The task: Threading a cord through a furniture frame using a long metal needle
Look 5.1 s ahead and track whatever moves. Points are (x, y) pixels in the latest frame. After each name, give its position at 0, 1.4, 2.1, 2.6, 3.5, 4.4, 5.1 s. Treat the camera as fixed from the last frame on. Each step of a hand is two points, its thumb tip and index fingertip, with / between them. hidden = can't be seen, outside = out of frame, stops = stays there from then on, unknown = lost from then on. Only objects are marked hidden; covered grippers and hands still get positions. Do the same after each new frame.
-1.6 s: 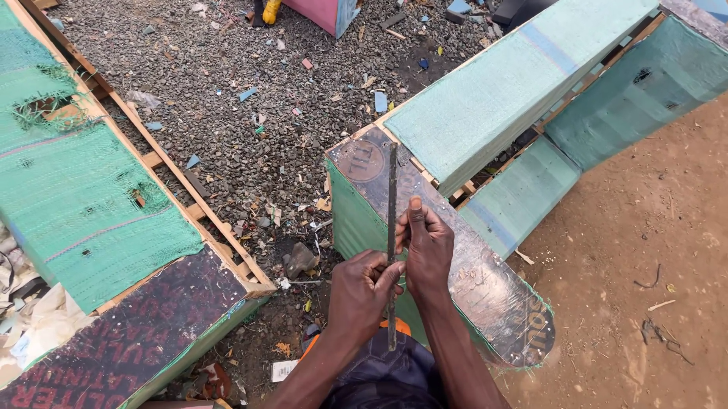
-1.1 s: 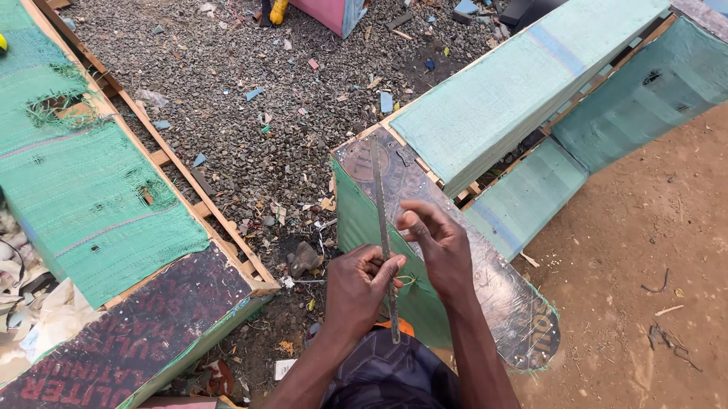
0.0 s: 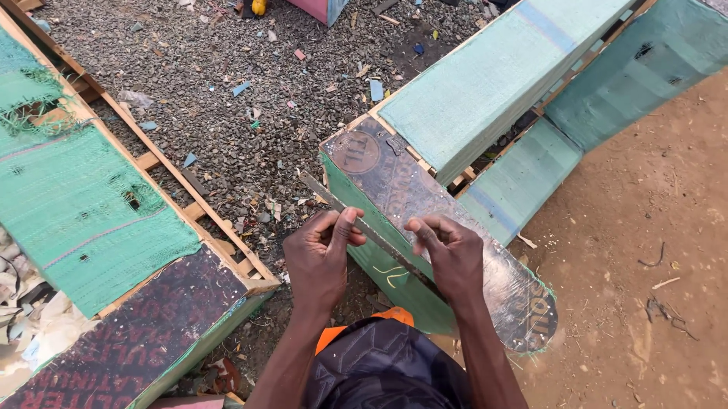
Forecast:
long thin metal blade: (373, 235) (394, 234) (398, 243) (392, 235) (365, 224) (369, 217) (375, 220)
left hand: (351, 207)/(363, 218) (386, 215)/(396, 227) (386, 218)/(393, 226) (385, 217)/(394, 227) (343, 207)/(357, 208) (389, 227)/(394, 231) (395, 230)/(402, 235)
right hand: (409, 220)/(408, 229) (404, 224)/(401, 245) (419, 216)/(406, 238) (419, 214)/(410, 239) (420, 254)/(417, 240) (411, 239)/(409, 271) (428, 232)/(426, 235)

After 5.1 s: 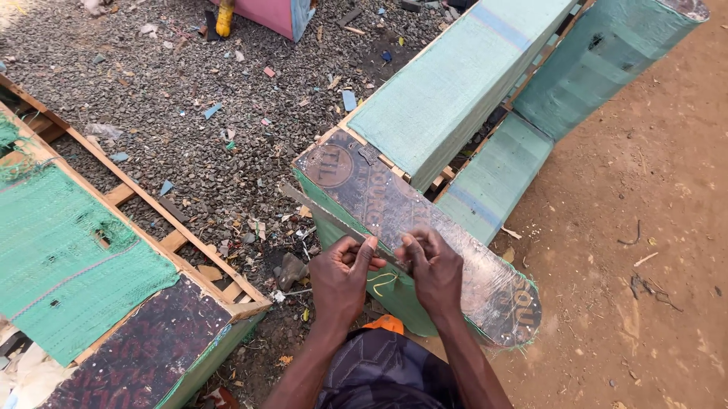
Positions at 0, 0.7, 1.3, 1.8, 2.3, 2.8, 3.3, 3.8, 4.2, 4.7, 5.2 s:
long thin metal blade: (350, 232) (356, 235) (366, 243) (371, 238) (371, 246) (366, 253) (377, 267) (379, 279) (362, 281) (355, 284) (349, 289)
left hand: (371, 240)/(378, 244) (374, 241)/(380, 255) (379, 243)/(382, 245) (344, 214)/(347, 216) (336, 211)/(348, 206) (358, 195)/(372, 213) (402, 233)/(396, 268) (391, 224)/(395, 234) (400, 232)/(400, 259) (396, 232)/(395, 251) (374, 224)/(379, 251)
right hand: (405, 237)/(404, 241) (385, 239)/(385, 268) (389, 241)/(392, 270) (394, 261)/(398, 261) (386, 271)/(395, 293) (368, 280)/(373, 300) (419, 206)/(414, 221) (431, 210)/(423, 228) (421, 216)/(411, 232) (406, 226)/(397, 244) (390, 235)/(389, 251)

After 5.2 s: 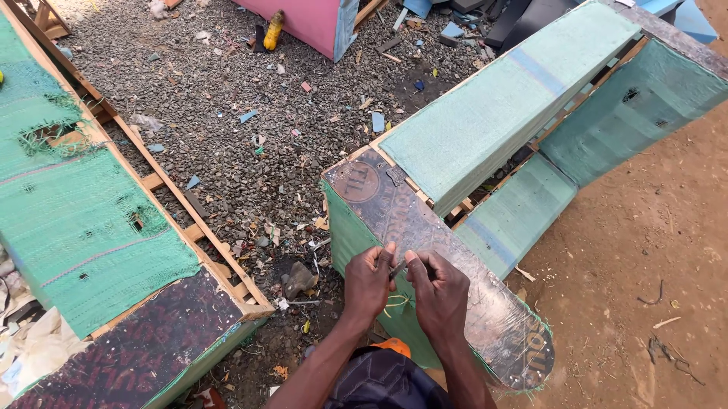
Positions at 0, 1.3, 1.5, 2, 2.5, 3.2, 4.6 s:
long thin metal blade: (362, 304) (381, 290) (380, 287) (361, 292) (357, 302) (354, 311) (362, 297)
left hand: (394, 243)/(395, 271) (418, 256)/(412, 268) (410, 249)/(409, 265) (389, 242)/(398, 258) (411, 260)/(410, 259) (399, 259)/(405, 269) (392, 256)/(393, 274)
right hand: (410, 256)/(406, 272) (442, 239)/(435, 255) (435, 239)/(430, 254) (433, 244)/(422, 257) (428, 251)/(417, 261) (420, 255)/(417, 265) (436, 252)/(426, 262)

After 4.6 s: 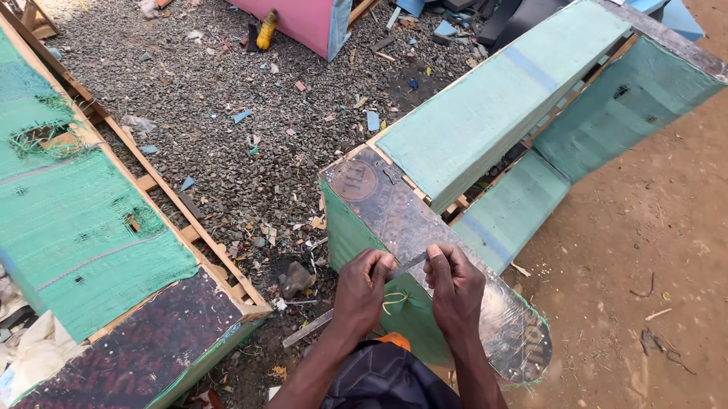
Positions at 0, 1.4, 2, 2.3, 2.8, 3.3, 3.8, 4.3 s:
long thin metal blade: (362, 295) (342, 314) (340, 313) (335, 314) (326, 300) (333, 292) (334, 331) (370, 285)
left hand: (391, 255)/(393, 272) (400, 278)/(397, 294) (414, 282)/(405, 296) (401, 279)/(394, 294) (398, 302)/(397, 304) (394, 316)/(385, 321) (394, 292)/(393, 305) (370, 226)/(387, 229)
right hand: (435, 250)/(425, 260) (423, 260)/(414, 271) (461, 256)/(453, 261) (445, 269)/(465, 233) (415, 301)/(423, 305) (413, 322)/(421, 330) (527, 264)/(519, 278) (367, 295)/(359, 315)

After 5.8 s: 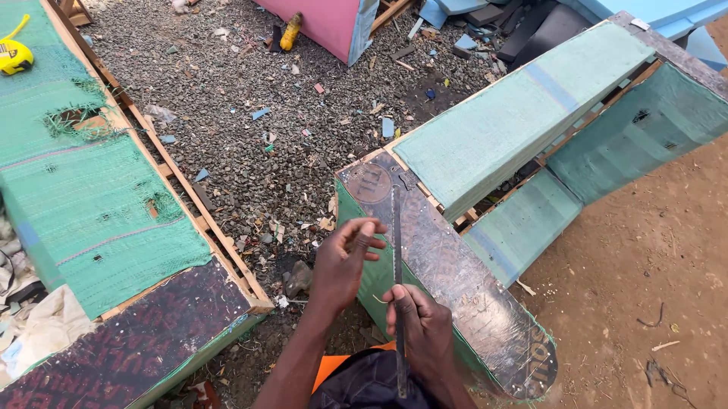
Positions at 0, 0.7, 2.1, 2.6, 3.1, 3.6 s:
long thin metal blade: (398, 291) (350, 292) (400, 272) (375, 255) (360, 248) (392, 269)
left hand: (372, 226)/(383, 225) (421, 259)/(417, 271) (412, 275)/(400, 292) (410, 279)/(406, 299) (404, 273)/(398, 293) (411, 277)/(391, 297)
right hand: (398, 289)/(382, 303) (435, 257)/(430, 248) (411, 292)/(410, 307) (463, 280)/(454, 286) (420, 296)/(422, 303) (430, 283)/(416, 295)

